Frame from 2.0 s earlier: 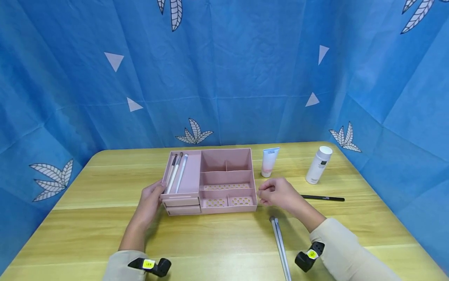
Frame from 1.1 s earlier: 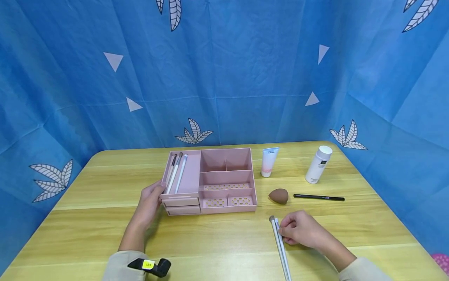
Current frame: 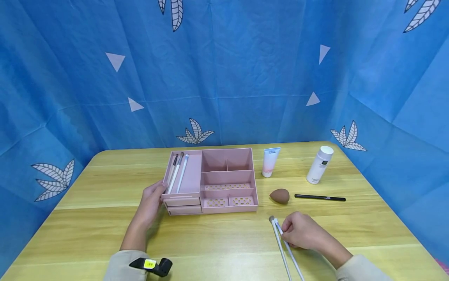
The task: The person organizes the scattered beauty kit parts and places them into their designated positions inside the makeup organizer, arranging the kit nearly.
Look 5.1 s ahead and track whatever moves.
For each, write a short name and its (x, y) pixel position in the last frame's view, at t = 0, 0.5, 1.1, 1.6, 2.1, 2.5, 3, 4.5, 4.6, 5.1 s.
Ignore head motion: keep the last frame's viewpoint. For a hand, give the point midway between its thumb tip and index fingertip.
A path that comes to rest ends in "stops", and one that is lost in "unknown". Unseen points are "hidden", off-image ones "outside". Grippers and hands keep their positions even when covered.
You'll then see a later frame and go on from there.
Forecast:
white makeup brush with white tip: (290, 250) (291, 250) (277, 232) (251, 211) (226, 194) (203, 178) (188, 171) (180, 177) (180, 177) (182, 174)
right hand: (283, 235) (284, 234) (272, 215) (248, 197) (225, 182) (204, 168) (191, 160) (186, 163) stops

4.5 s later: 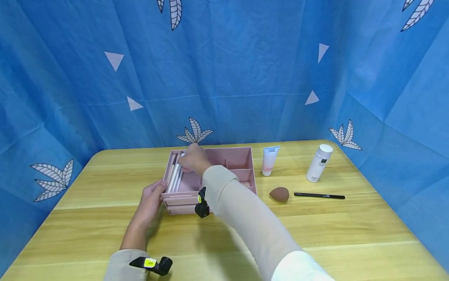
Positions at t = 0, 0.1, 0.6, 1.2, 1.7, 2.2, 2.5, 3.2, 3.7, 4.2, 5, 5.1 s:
right hand: (186, 162) (186, 163) (187, 163) (196, 166) (214, 173) (235, 182) (248, 194) (271, 219) (277, 230) (277, 234) stops

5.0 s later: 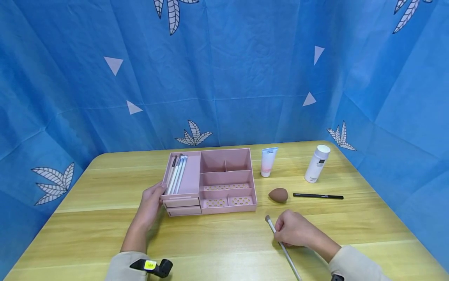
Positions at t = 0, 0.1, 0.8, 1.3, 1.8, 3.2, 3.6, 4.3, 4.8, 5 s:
white makeup brush with brown bristles: (283, 247) (283, 247) (271, 230) (248, 214) (221, 195) (186, 172) (185, 172) (181, 176) stops
right hand: (278, 235) (278, 234) (266, 218) (246, 201) (220, 184) (191, 161) (191, 160) (188, 166) stops

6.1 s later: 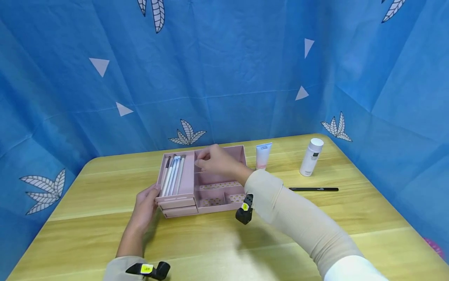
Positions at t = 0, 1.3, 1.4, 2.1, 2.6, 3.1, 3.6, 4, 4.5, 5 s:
brown makeup sponge: (274, 190) (274, 190) (274, 190) (274, 189) (269, 183) (246, 182) (221, 194) (212, 197) (210, 198) (210, 199)
right hand: (199, 164) (268, 173) (271, 174) (275, 186) (271, 180) (249, 181) (224, 193) (215, 196) stops

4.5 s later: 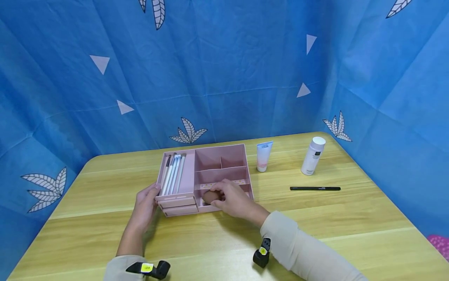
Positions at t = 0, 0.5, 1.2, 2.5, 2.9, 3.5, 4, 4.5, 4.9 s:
right hand: (212, 197) (213, 196) (221, 192) (292, 176) (317, 176) (334, 181) (332, 188) (331, 196) (329, 198)

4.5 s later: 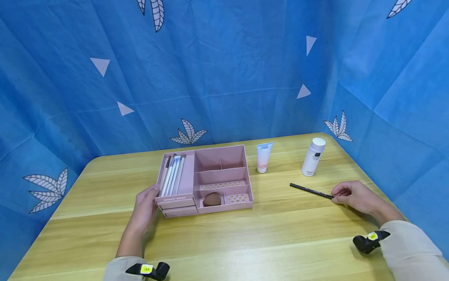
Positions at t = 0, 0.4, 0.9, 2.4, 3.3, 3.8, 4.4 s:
black cosmetic pencil: (315, 192) (315, 192) (312, 193) (256, 178) (220, 182) (223, 185) (224, 187)
right hand: (331, 197) (330, 199) (326, 199) (275, 181) (240, 179) stops

